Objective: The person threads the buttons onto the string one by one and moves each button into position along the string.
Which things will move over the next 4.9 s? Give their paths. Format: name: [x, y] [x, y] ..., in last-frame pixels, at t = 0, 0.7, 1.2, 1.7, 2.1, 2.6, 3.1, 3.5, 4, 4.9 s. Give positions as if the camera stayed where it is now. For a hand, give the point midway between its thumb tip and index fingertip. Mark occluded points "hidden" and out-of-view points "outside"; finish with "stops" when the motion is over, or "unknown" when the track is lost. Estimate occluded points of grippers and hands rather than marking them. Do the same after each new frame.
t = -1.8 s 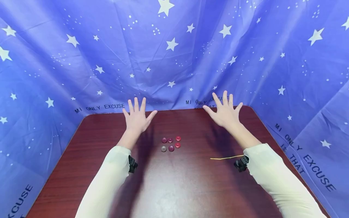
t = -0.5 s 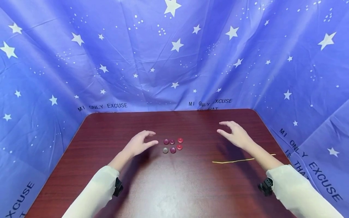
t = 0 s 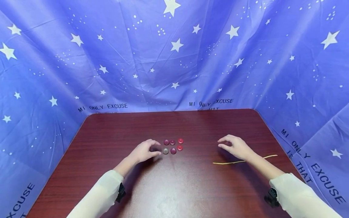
gray button: [165, 151] [165, 151] [165, 151] [165, 151] [165, 151] [164, 150] [165, 149] [166, 148] [168, 147] [171, 146]
left hand: [162, 150] [165, 153] [167, 153] [168, 152] [168, 153] [168, 152] [166, 149] [167, 148] [168, 147] [171, 147]
right hand: [222, 145] [219, 162] [218, 165] [218, 165] [218, 162] [215, 159] [213, 156] [211, 154] [209, 153] [205, 150]

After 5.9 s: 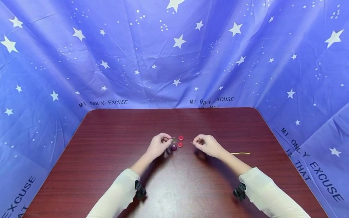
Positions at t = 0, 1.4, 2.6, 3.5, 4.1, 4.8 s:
yellow string: [233, 153] [221, 153] [218, 153] [216, 152] stops
gray button: [174, 140] [180, 139] [181, 138] [181, 136] stops
left hand: [174, 141] [180, 140] [182, 140] stops
right hand: [197, 144] [187, 142] [187, 140] [187, 140] [188, 138] [185, 136]

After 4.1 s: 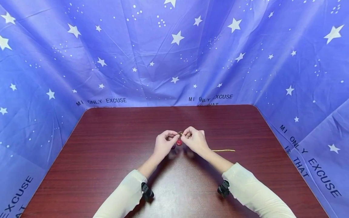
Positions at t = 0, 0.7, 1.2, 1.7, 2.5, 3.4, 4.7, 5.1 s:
yellow string: [213, 150] [213, 150] [213, 150] [190, 146] [193, 149] stops

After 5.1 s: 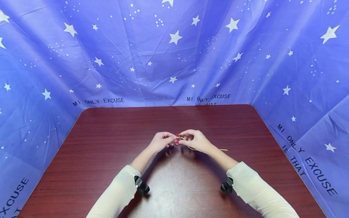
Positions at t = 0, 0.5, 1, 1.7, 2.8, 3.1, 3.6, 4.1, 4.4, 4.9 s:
yellow string: [194, 150] [195, 150] [195, 149] [186, 140] [189, 142] [190, 141] [192, 142] stops
gray button: [180, 138] [182, 139] [184, 139] [188, 141] [193, 142] [194, 141] [196, 142] [198, 142] [199, 141] [201, 141]
left hand: [178, 139] [177, 139] [176, 139] [173, 139] [171, 141] [171, 141] [169, 142] stops
right hand: [182, 140] [184, 141] [186, 141] [190, 142] [195, 144] [196, 144] [198, 144] [200, 144] [201, 144] [203, 143]

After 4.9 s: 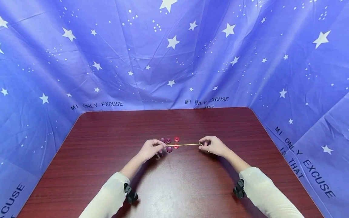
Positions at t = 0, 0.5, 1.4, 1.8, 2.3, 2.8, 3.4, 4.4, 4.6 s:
gray button: [200, 144] [201, 143] [203, 143] [203, 143] [205, 143] [205, 143] [207, 144] [204, 146] hidden
right hand: [202, 146] [203, 145] [205, 145] [206, 145] [206, 145] [207, 145] [210, 145] [203, 141] [198, 141]

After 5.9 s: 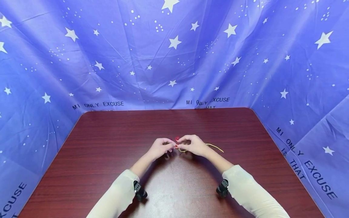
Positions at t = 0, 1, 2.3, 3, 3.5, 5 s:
purple button: [170, 150] [170, 150] [170, 150] [170, 150] [170, 149] [170, 141]

